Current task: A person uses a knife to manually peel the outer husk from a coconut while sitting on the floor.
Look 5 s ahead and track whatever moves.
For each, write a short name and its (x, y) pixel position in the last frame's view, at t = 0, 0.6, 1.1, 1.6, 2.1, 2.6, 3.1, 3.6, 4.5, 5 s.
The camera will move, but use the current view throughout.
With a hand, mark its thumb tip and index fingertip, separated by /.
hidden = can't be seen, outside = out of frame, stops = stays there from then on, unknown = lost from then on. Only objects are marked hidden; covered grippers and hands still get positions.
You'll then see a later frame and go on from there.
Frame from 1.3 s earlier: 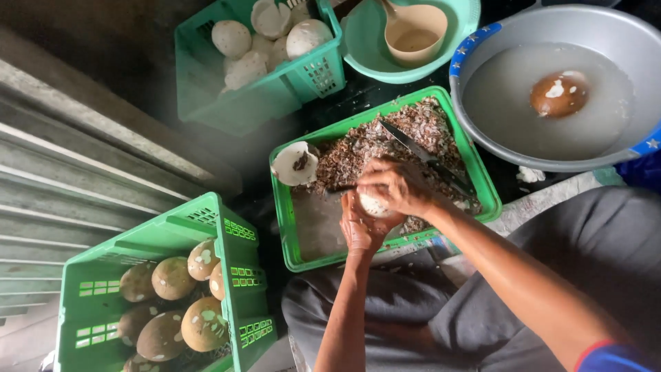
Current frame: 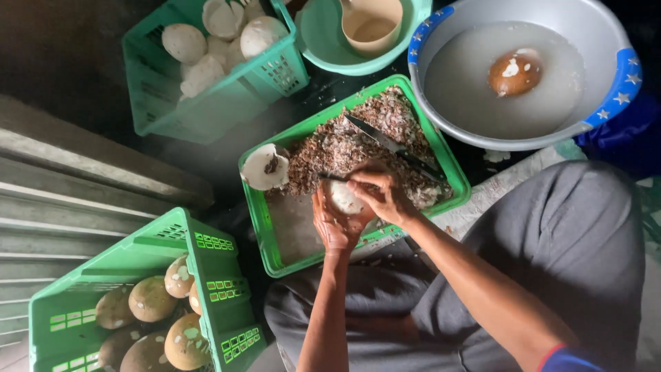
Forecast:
small black peeler knife: (339, 179) (339, 173) (347, 179) (340, 176) (334, 203) (357, 175) (368, 162) (331, 187) (361, 163) (343, 177)
right hand: (347, 185)/(345, 184) (350, 174)/(348, 176) (361, 183)/(359, 181) (351, 178)/(351, 173) (348, 203)/(348, 199) (366, 180)/(364, 183) (378, 171)/(375, 169) (345, 186)/(346, 190) (369, 166)/(368, 168) (356, 182)/(355, 178)

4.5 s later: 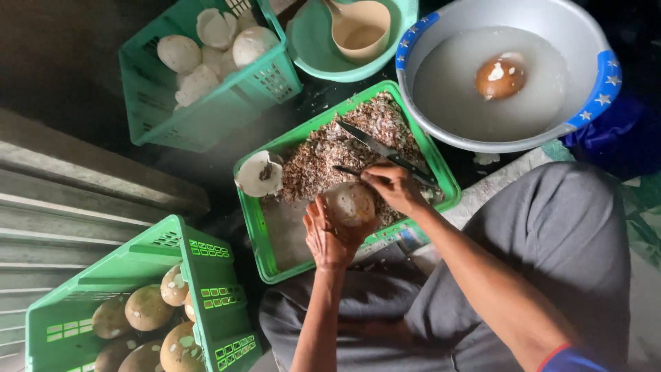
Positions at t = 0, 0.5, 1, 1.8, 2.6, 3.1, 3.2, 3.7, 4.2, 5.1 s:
mostly peeled white coconut: (350, 205) (348, 200) (350, 203) (342, 195) (345, 201) (348, 191) (346, 193) (352, 202) (344, 197) (352, 200)
small black peeler knife: (354, 173) (337, 187) (369, 156) (343, 177) (367, 166) (328, 167) (324, 182) (353, 178) (342, 184) (335, 187)
left hand: (370, 224)/(323, 194) (368, 215)/(328, 176) (368, 227)/(333, 181) (356, 220)/(316, 184) (368, 231)/(326, 178) (376, 212)/(323, 172) (370, 205)/(332, 176) (367, 230)/(335, 178) (368, 219)/(323, 184) (374, 208)/(330, 179)
right hand: (362, 175)/(362, 177) (350, 191)/(348, 188) (374, 165)/(370, 166) (350, 185)/(348, 182) (373, 173)/(367, 173) (339, 172)/(338, 172) (337, 185)/(336, 181) (360, 187)/(355, 185) (349, 192)/(350, 188) (346, 191)/(344, 190)

